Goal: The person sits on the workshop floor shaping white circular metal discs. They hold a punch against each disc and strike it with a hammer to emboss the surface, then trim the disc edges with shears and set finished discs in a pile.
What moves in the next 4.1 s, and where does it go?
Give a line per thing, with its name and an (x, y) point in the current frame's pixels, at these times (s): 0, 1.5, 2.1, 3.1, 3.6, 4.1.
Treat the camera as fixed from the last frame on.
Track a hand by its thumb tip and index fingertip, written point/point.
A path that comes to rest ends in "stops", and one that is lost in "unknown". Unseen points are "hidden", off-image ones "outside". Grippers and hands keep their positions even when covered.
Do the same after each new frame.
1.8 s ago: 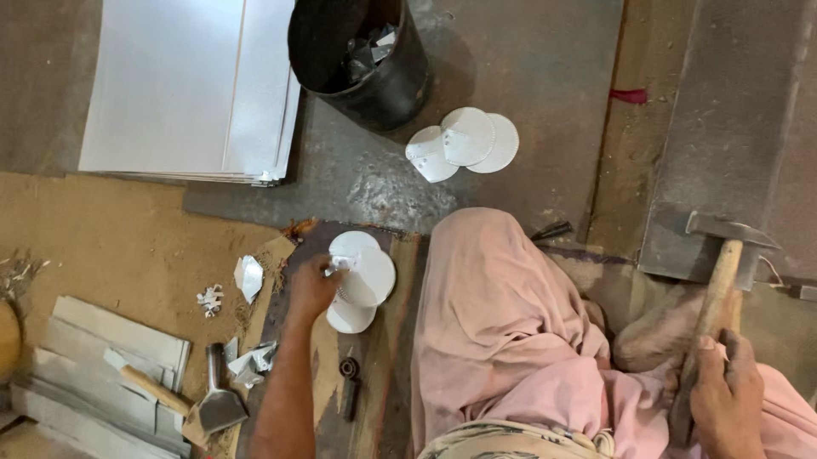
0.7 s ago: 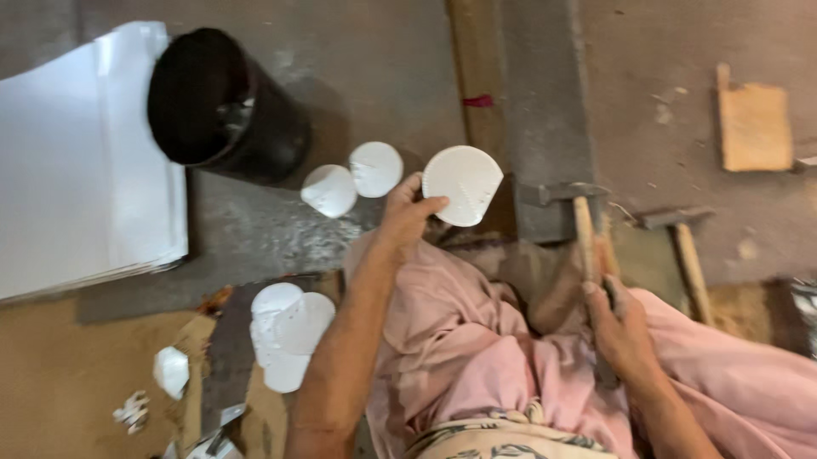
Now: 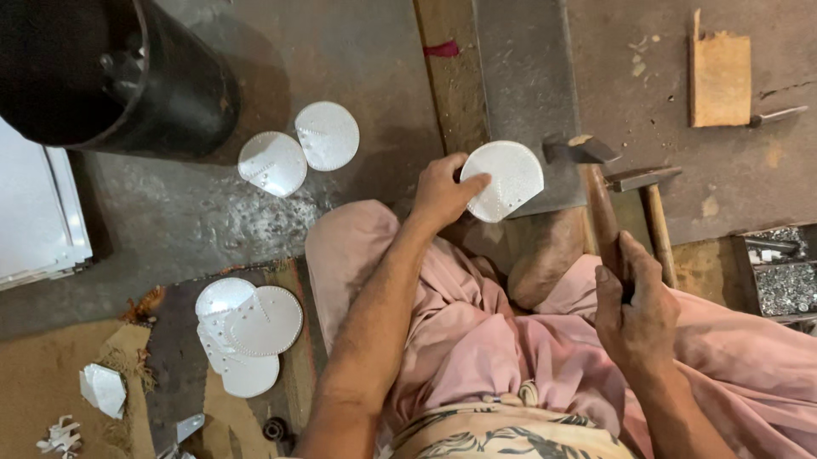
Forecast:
long wooden-handled hammer: (603, 223) (567, 182) (599, 165) (562, 205) (544, 217) (555, 214)
white embossed metal disc: (502, 180) (503, 172) (514, 155) (497, 154) (400, 173) (400, 173)
white embossed metal disc: (327, 135) (327, 135) (327, 135) (327, 135) (322, 132) (412, 130)
left hand: (488, 177)/(474, 167) (484, 162)/(472, 126) (485, 164)/(481, 162) (469, 161)/(461, 149) (327, 159)/(313, 86) (383, 129)/(377, 125)
right hand: (602, 266)/(624, 234) (581, 234)/(596, 201) (598, 223)/(620, 191) (581, 255)/(594, 224) (557, 261)/(567, 234) (563, 261)/(578, 232)

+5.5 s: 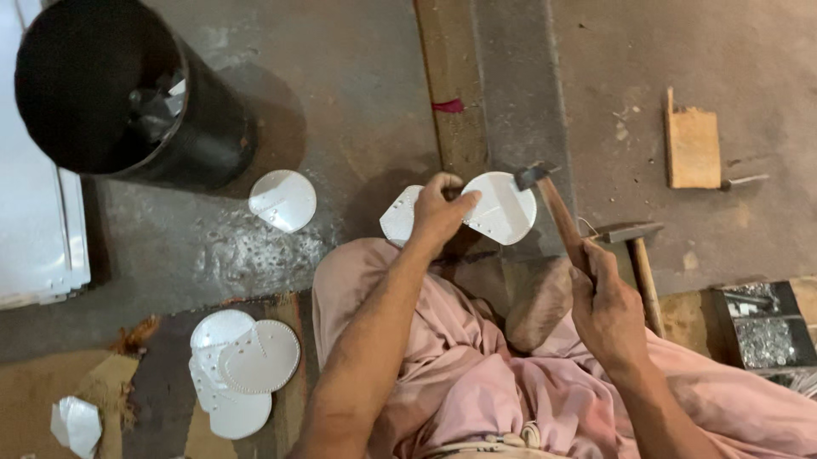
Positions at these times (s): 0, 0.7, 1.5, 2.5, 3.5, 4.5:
long wooden-handled hammer: (564, 227) (582, 224) (577, 220) (567, 254) (637, 218) (648, 221)
white embossed metal disc: (499, 208) (510, 214) (515, 214) (375, 204) stops
white embossed metal disc: (282, 200) (282, 200) (282, 200) (291, 216) (540, 272) (575, 354)
left hand: (479, 197)/(464, 190) (495, 200)/(488, 192) (493, 210)/(490, 205) (300, 222)/(259, 183) (491, 268)/(488, 247) (503, 335)/(501, 316)
right hand: (575, 271)/(587, 245) (590, 272)/(604, 246) (583, 268)/(597, 241) (573, 305)/(591, 293) (627, 277)/(643, 253) (583, 317)/(562, 305)

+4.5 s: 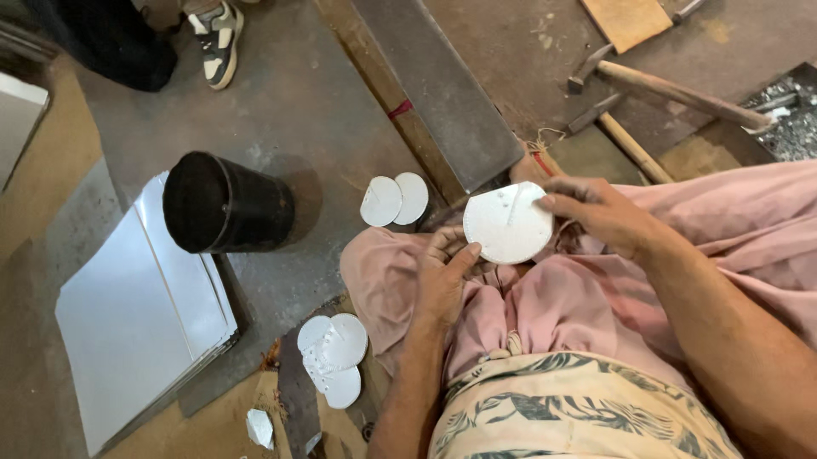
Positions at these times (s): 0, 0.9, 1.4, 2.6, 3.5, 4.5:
white embossed metal disc: (380, 201) (380, 201) (380, 201) (394, 210) (436, 266) (455, 224)
white embossed metal disc: (508, 223) (500, 214) (498, 219) (493, 156) stops
left hand: (477, 243)/(474, 231) (465, 238)/(466, 224) (460, 249)/(460, 237) (393, 215)/(365, 200) (419, 272)/(416, 259) (419, 228)/(427, 212)
right hand: (542, 199)/(532, 200) (542, 200)/(533, 206) (540, 205)/(530, 214) (523, 177)/(530, 163) (492, 271)/(479, 274) (509, 246)/(500, 245)

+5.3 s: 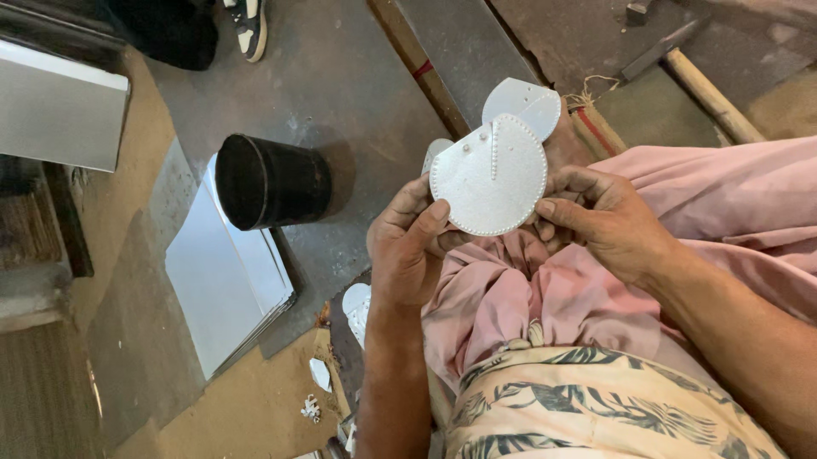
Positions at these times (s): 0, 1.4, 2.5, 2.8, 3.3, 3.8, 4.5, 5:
white embossed metal disc: (435, 153) (435, 153) (435, 153) (435, 153) (435, 153) (466, 176) (441, 170) (478, 200)
white embossed metal disc: (488, 176) (497, 178) (500, 184) (472, 179) (385, 189) stops
left hand: (439, 205)/(444, 174) (444, 209)/(452, 181) (450, 208)/(454, 183) (431, 206)/(434, 188) (387, 181)/(360, 171) (435, 187)/(419, 160) (443, 187)/(444, 173) (468, 227)/(482, 228)
right hand: (545, 205)/(537, 200) (552, 203)/(544, 200) (556, 209)/(548, 206) (558, 211)/(550, 210) (561, 206)/(556, 211) (562, 196)/(554, 199) (559, 192)/(550, 200) (549, 210)/(532, 212)

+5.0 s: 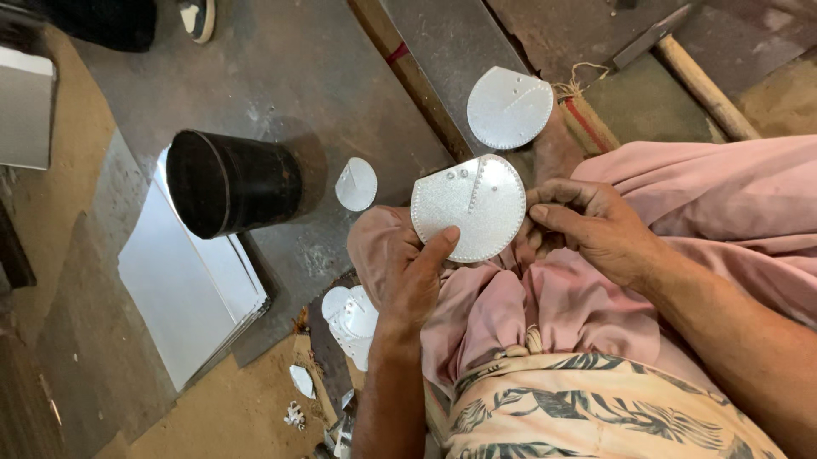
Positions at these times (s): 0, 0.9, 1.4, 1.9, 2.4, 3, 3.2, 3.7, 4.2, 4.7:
white embossed metal disc: (468, 208) (478, 202) (476, 202) (473, 202) (473, 201) (439, 222) (431, 203) (451, 197) (449, 209) (441, 214)
white embossed metal disc: (509, 108) (509, 108) (509, 108) (509, 108) (509, 108) (509, 108) (514, 103) (463, 175) (464, 192) (462, 204)
left hand: (453, 230)/(468, 229) (425, 209)/(432, 243) (424, 216)/(451, 235) (432, 212)/(463, 205) (450, 219)/(465, 202) (424, 192)/(475, 172) (410, 186)/(463, 156) (427, 158)/(492, 143) (432, 161)/(478, 148) (444, 176)/(488, 151)
right hand: (538, 209)/(519, 210) (542, 208)/(530, 206) (542, 211)/(532, 208) (541, 211)/(534, 209) (543, 211)/(534, 206) (542, 141)/(547, 112) (565, 116)/(539, 89) (472, 155)/(459, 151) (494, 241)/(438, 157) (480, 239)/(432, 167)

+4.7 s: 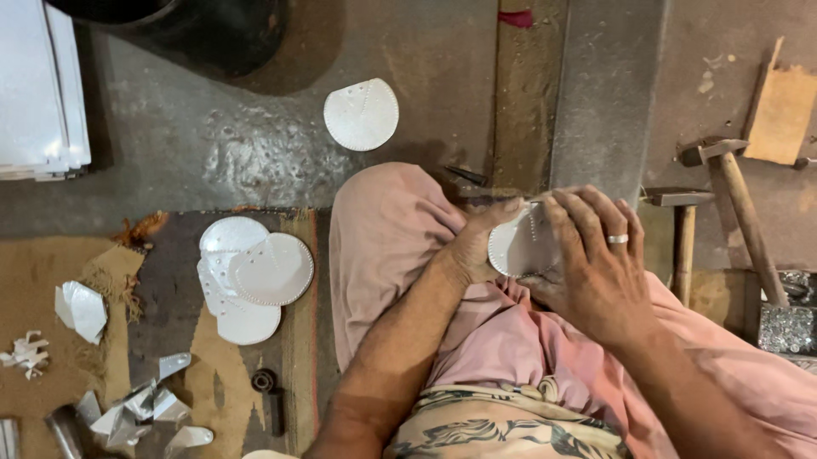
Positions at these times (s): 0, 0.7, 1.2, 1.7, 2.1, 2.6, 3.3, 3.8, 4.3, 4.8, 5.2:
hammer with pale handle and tapered head: (683, 242) (683, 242) (683, 242) (683, 242) (683, 242) (683, 242) (683, 242) (683, 242) (684, 265) (692, 219) (682, 218)
white embossed metal disc: (513, 242) (559, 353) (564, 370) hidden hidden hidden hidden hidden hidden hidden hidden
white embossed metal disc: (526, 241) (573, 368) (587, 386) (594, 367) outside (618, 132) (620, 135) (644, 135) stops
dark steel punch: (466, 175) (466, 175) (466, 175) (466, 175) hidden hidden hidden hidden (525, 102) (602, 118) (598, 114)
left hand: (514, 196)/(558, 200) (526, 371)/(541, 327) (514, 374)/(537, 358) (520, 336)/(531, 304) (722, 122)/(779, 49) (550, 121)/(563, 89) (550, 134)/(557, 104) (483, 162)/(485, 145) (522, 121)/(528, 102) (604, 134)/(613, 115) (603, 128)/(609, 112)
right hand: (522, 284)/(550, 196) (604, 377)/(604, 361) (605, 383)/(613, 370) (607, 354)/(611, 332) outside (619, 131)/(617, 116) (626, 135)/(636, 115) (693, 184)/(702, 183) (662, 248)/(669, 267) (674, 245)/(691, 245) (659, 238)/(683, 236)

